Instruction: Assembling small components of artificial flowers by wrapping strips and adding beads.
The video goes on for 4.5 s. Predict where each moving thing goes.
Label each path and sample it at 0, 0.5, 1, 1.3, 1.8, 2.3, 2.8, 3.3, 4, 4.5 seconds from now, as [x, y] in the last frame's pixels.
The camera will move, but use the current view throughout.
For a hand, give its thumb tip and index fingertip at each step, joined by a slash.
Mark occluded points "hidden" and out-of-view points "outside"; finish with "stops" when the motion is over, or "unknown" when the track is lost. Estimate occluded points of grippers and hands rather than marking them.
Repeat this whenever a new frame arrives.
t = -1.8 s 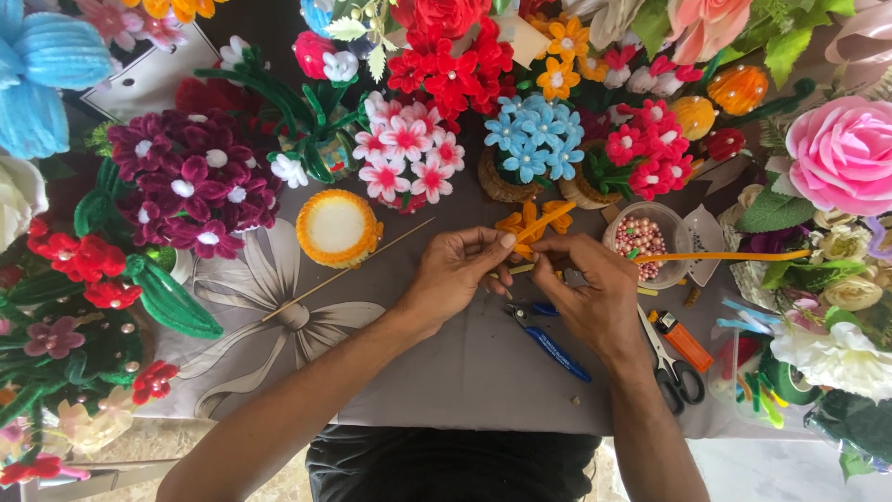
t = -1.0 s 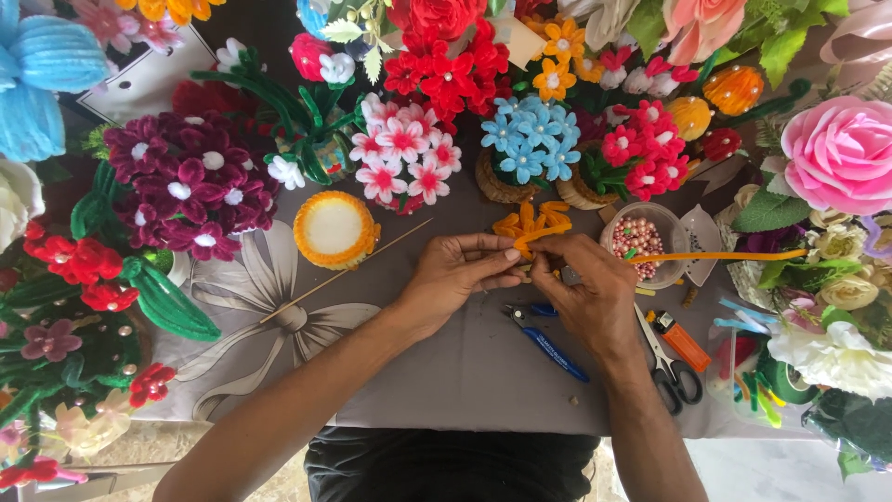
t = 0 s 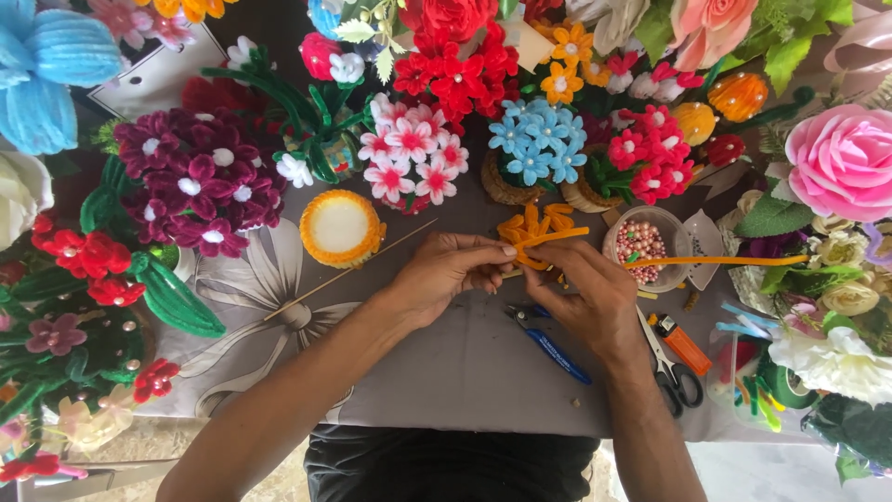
orange pipe cleaner: [544, 238] [550, 240] [545, 246] [537, 235] [556, 261] [541, 236] [531, 238] [530, 243] stops
right hand: [523, 262]/[529, 251] [523, 263]/[530, 263] [526, 267]/[532, 270] [518, 264]/[521, 257] [536, 266]/[529, 268] [534, 257]/[531, 255] [526, 278]/[527, 249] [524, 274]/[522, 250] [531, 277]/[524, 261] [527, 275]/[521, 259]

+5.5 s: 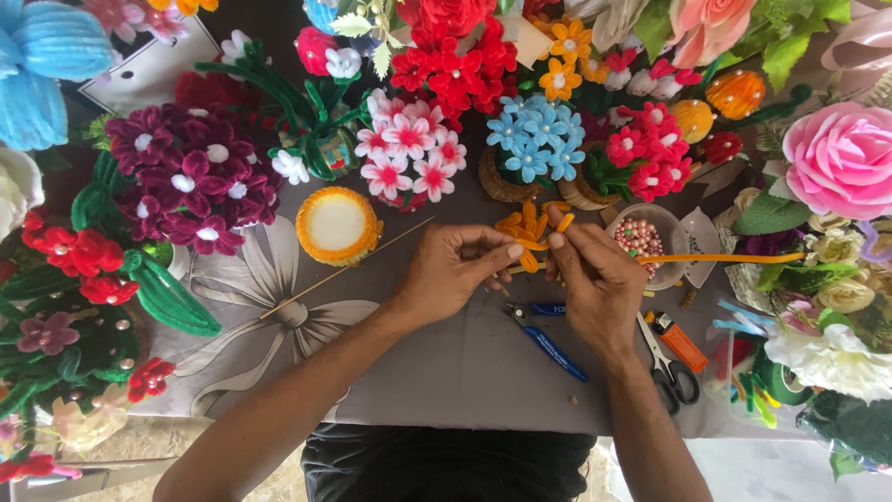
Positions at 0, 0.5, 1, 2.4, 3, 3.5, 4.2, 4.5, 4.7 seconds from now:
orange pipe cleaner: [534, 245] [528, 245] [521, 253] [509, 265] [511, 272] [515, 268] [506, 274] stops
left hand: [519, 252]/[520, 246] [514, 248]/[518, 243] [513, 252]/[516, 248] [506, 256]/[510, 254] [506, 264]/[516, 265] [506, 259]/[521, 264] [504, 266]/[510, 269] stops
right hand: [557, 235]/[554, 214] [554, 240]/[560, 228] [532, 247]/[529, 252] [521, 263]/[524, 260] [514, 267]/[519, 267] [522, 262]/[521, 266] [515, 269]/[515, 269] stops

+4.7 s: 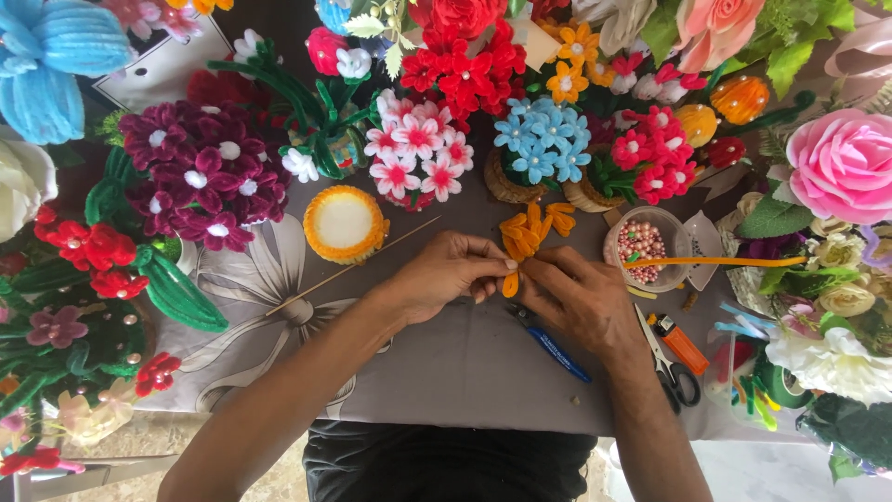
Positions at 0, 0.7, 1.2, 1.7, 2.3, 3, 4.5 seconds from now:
orange pipe cleaner: [511, 279] [521, 252] [525, 254] [521, 250] [519, 251] [520, 255] [525, 240]
left hand: [515, 270]/[516, 271] [512, 245]/[522, 243] [520, 244]/[525, 250] [515, 241]/[518, 242] [520, 242]/[523, 249] [525, 248]/[527, 251] [519, 238]/[517, 232]
right hand: [523, 274]/[521, 270] [541, 250]/[533, 248] [541, 248]/[533, 264] [533, 258]/[531, 236] [532, 256]/[527, 247] [528, 253]/[527, 246] [544, 249]/[537, 233]

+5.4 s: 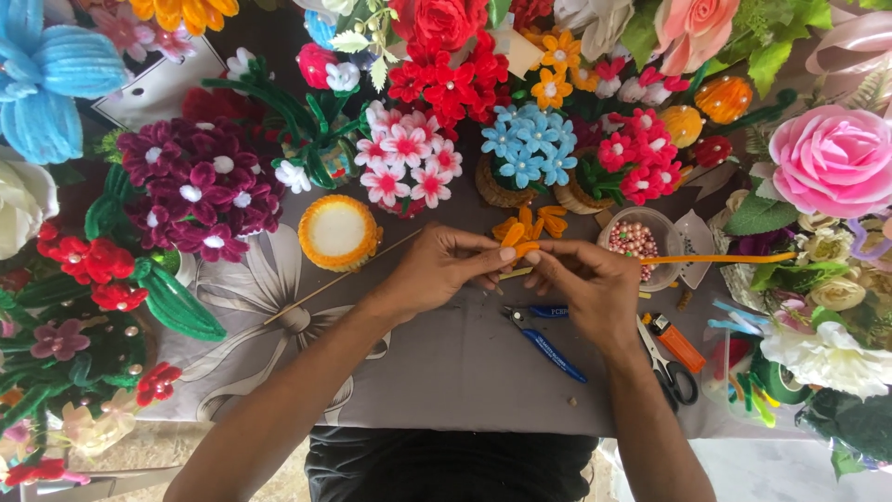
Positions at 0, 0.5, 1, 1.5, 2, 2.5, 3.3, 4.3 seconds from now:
orange pipe cleaner: [520, 243] [523, 246] [524, 249] [517, 251] [509, 238] [510, 239] [502, 250] [498, 250]
right hand: [531, 257]/[533, 245] [534, 250]/[533, 247] [532, 252]/[531, 249] [534, 256]/[527, 242] [517, 252]/[521, 244] [521, 254]/[519, 242] [516, 262]/[510, 252] [514, 261]/[507, 256]

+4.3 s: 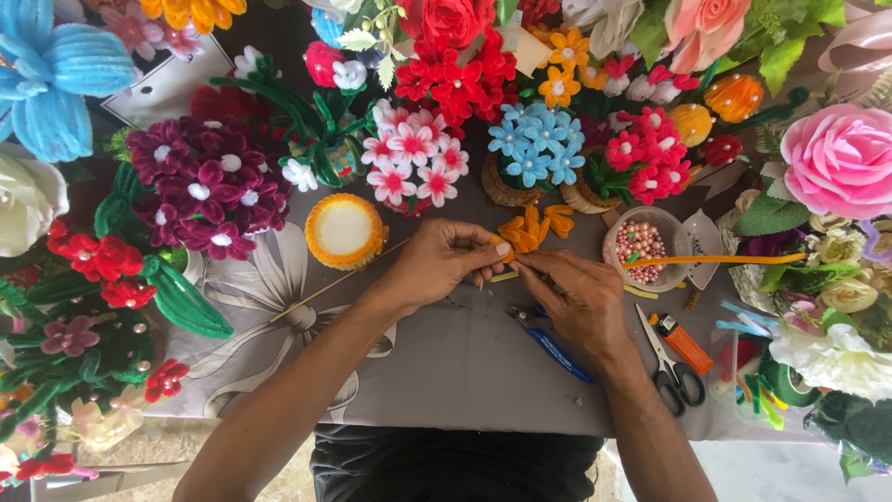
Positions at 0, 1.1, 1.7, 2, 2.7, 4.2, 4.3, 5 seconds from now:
orange pipe cleaner: [503, 251] [492, 246] [488, 254] [490, 257] [493, 256] [493, 277] stops
cluster of folded orange petals: [523, 227] [518, 228] [516, 232] [517, 234] [541, 236] [525, 246] [526, 246] [519, 239]
left hand: [505, 253]/[507, 252] [505, 249]/[506, 226] [508, 257]/[518, 214] [515, 258]/[507, 248] [519, 259]/[517, 233] [511, 243]/[514, 254] stops
right hand: [520, 262]/[513, 257] [523, 248]/[523, 237] [533, 252]/[541, 232] [535, 252]/[541, 240] [566, 252]/[567, 250] [528, 258]/[524, 243] [522, 258]/[521, 243] [518, 254]/[523, 252]

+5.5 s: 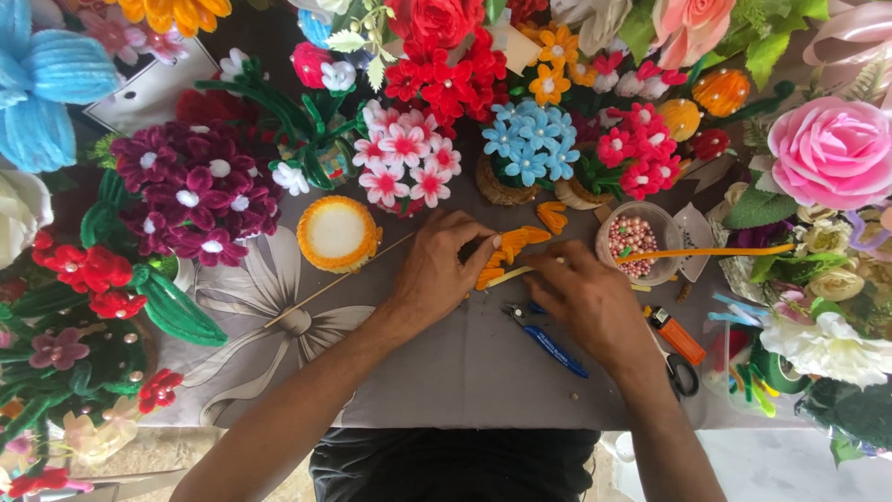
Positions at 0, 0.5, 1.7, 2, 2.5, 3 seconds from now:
pale yellow pipe cleaner: [511, 273] [533, 256] [593, 244] [586, 245] [559, 233] [526, 245]
left hand: [492, 234]/[497, 236] [491, 232]/[495, 229] [543, 281]/[548, 270] [539, 283]/[542, 278] [519, 248]/[519, 232] [527, 259]/[526, 239]
right hand: [529, 280]/[527, 263] [551, 262]/[548, 253] [553, 265]/[556, 262] [581, 242]/[579, 232] [586, 247]/[581, 239] [555, 261]/[551, 258]

